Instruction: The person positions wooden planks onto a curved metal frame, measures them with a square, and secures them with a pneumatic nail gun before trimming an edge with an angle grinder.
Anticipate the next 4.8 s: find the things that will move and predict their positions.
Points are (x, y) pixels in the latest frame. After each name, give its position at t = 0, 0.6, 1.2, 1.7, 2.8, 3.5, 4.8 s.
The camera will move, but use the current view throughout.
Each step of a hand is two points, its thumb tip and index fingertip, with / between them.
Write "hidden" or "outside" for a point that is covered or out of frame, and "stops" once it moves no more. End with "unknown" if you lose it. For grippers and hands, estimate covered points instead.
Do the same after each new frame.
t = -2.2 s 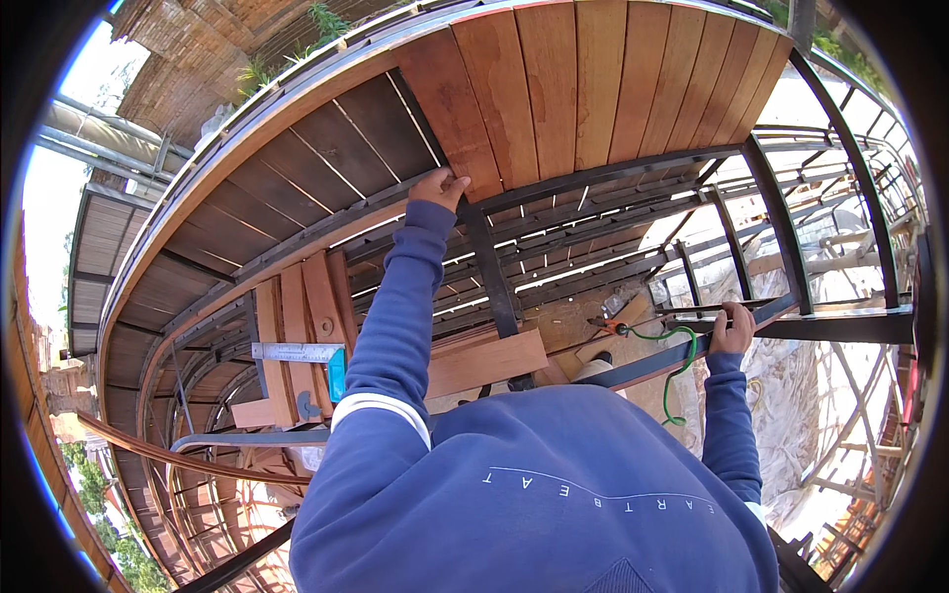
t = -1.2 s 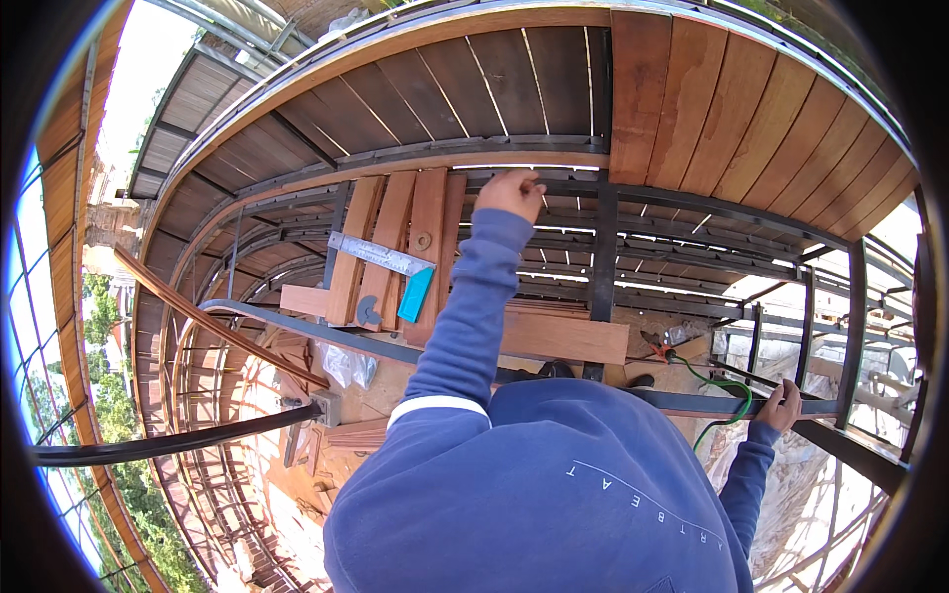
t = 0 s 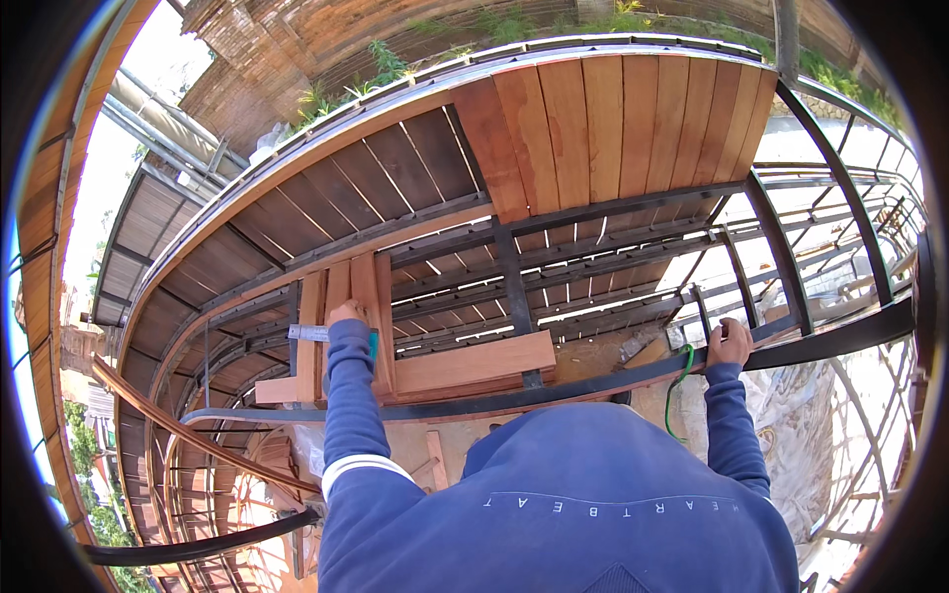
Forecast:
small round brown spacer disc: hidden hidden hidden (534, 306) (516, 97) (500, 91) (501, 93)
left hand: (361, 305)/(357, 307) (365, 313)/(359, 308) (360, 310)/(354, 309) (518, 304)/(522, 291) (482, 100)/(468, 86) stops
right hand: (720, 328)/(724, 324) (717, 330)/(722, 324) (716, 331)/(721, 325) (631, 312)/(636, 294) (521, 106)/(526, 111) (504, 97)/(515, 107) (505, 114)/(517, 100)

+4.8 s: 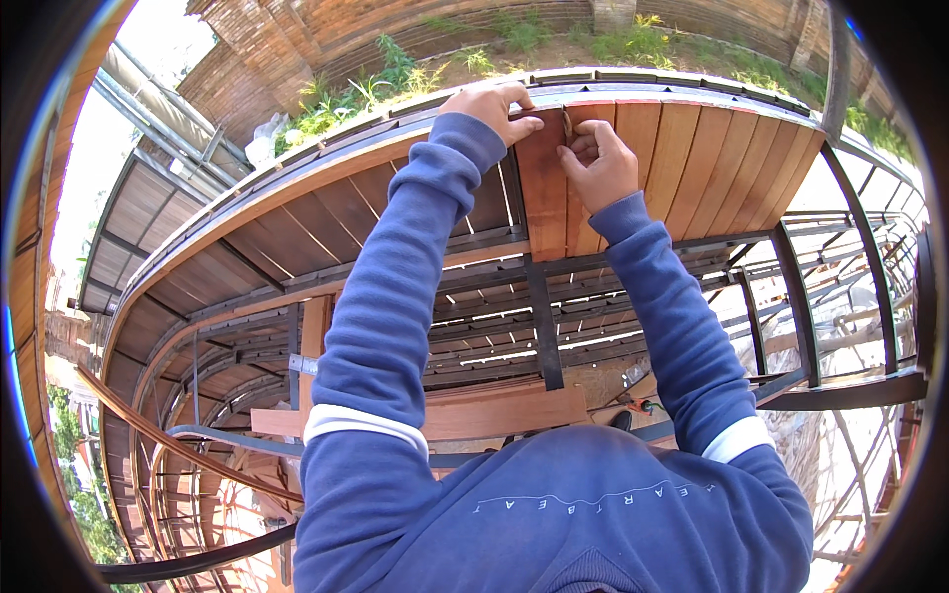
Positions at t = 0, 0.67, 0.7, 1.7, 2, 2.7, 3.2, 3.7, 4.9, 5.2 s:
small thin spacer disc: hidden hidden hidden (560, 306) (586, 251) (568, 245) (568, 243) (568, 245) (570, 250) hidden
left hand: (540, 125)/(520, 107) (540, 129)/(522, 103) (540, 129)/(522, 103) (554, 269)/(547, 266) (513, 196)/(490, 179) (532, 224)/(518, 213) (530, 223)/(524, 218) stops
right hand: (564, 148)/(578, 134) (599, 235)/(613, 216) (598, 236)/(613, 217) (563, 305)/(566, 307) (582, 253)/(589, 255) (568, 250)/(577, 251) (566, 248)/(575, 251) (565, 248)/(574, 249) (570, 258)/(574, 251) (581, 264)/(585, 255)

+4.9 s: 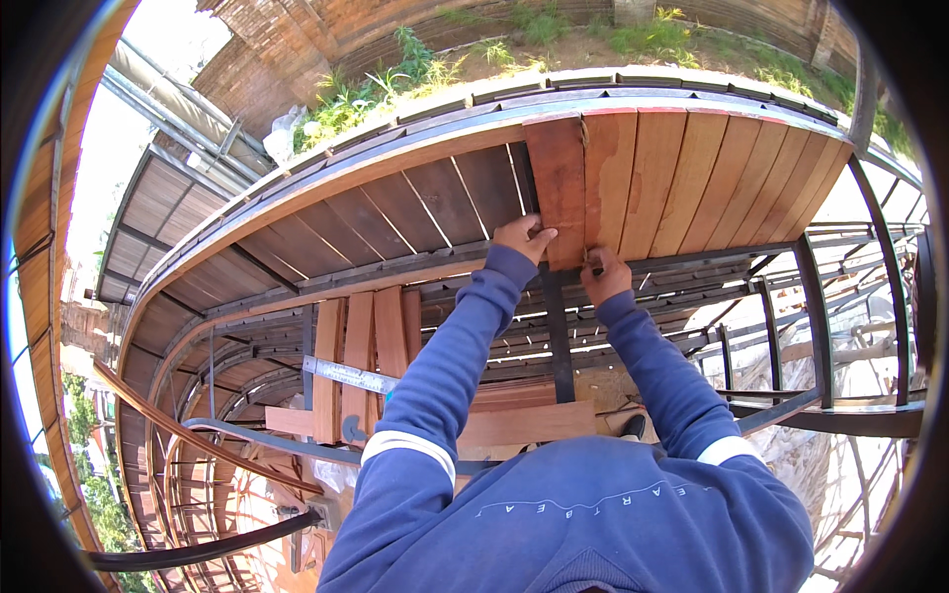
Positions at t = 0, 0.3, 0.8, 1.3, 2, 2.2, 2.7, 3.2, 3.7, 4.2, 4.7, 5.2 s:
orange pneumatic nail gun: hidden (631, 409) (631, 409) (631, 409) (631, 409) (631, 409) (631, 409) (631, 409) (631, 409) (658, 367) (680, 348) (730, 349)
reddish-brown wooden plank: (559, 191) (559, 192) (560, 189) (563, 189) (560, 188) (553, 186) (545, 193) (537, 204) (507, 209) (481, 215) (534, 192) (556, 191)
left hand: (552, 232)/(544, 226) (551, 231)/(544, 227) (554, 231)/(538, 229) (555, 231)/(537, 230) (554, 231)/(536, 229) (551, 226)/(531, 221) (547, 222)/(520, 209) (538, 224)/(524, 207) (504, 237)/(496, 218) (500, 259)/(485, 235) (538, 238)/(525, 212) (547, 232)/(529, 213)
right hand: (586, 266)/(591, 259) (598, 272)/(602, 264) (606, 193)/(614, 191) (583, 142)/(596, 146) (709, 274)/(716, 271) (740, 360)/(743, 361) (734, 401)/(735, 402) (715, 377)/(716, 378) (643, 391)/(641, 389) (634, 412)/(632, 408) (665, 380)/(661, 375) (720, 345)/(719, 325)

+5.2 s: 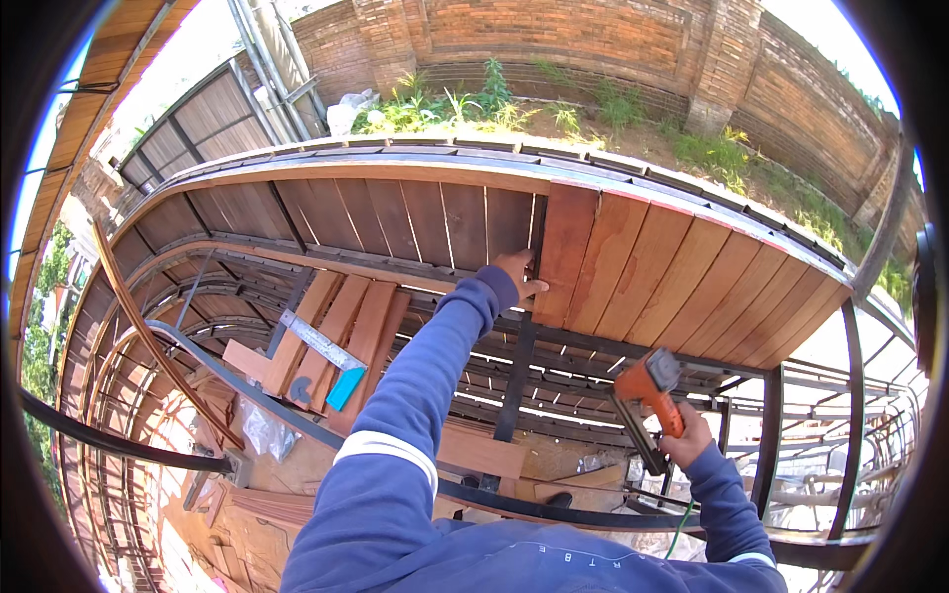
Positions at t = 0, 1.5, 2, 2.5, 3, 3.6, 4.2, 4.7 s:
orange pneumatic nail gun: (648, 391) (613, 294) (579, 380) (542, 374) (620, 458) (627, 457) (638, 444) (686, 436)
left hand: (542, 287)/(533, 265) (552, 288)/(537, 267) (547, 287)/(533, 259) (547, 287)/(533, 262) (498, 296)/(490, 270) (397, 472)/(405, 475) (439, 461)/(439, 458) (461, 404)/(463, 393)
right hand: (663, 439)/(669, 421) (584, 330)/(591, 317) (581, 410)/(595, 374) (555, 397)/(566, 369) (620, 480)/(643, 449) (636, 482)/(649, 453) (650, 464)/(659, 438) (676, 447)/(684, 426)

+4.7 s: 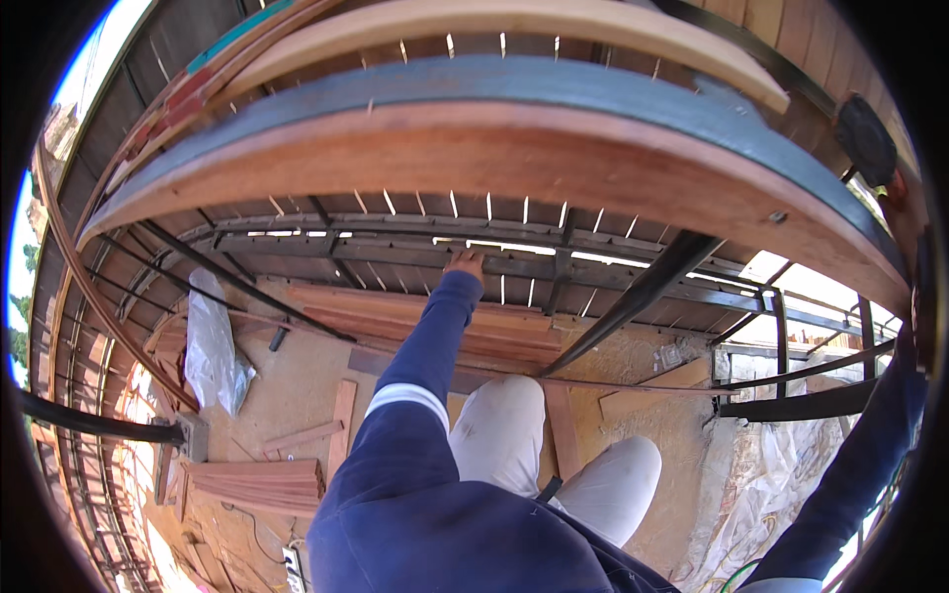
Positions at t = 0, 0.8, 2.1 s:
orange pneumatic nail gun: (870, 148) (852, 174) (813, 210)
left hand: (467, 274)/(467, 257) (484, 332)/(473, 329) (634, 15)/(624, 12)
right hand: (864, 178)/(860, 137) (872, 214)/(880, 176) (852, 258)/(842, 202)

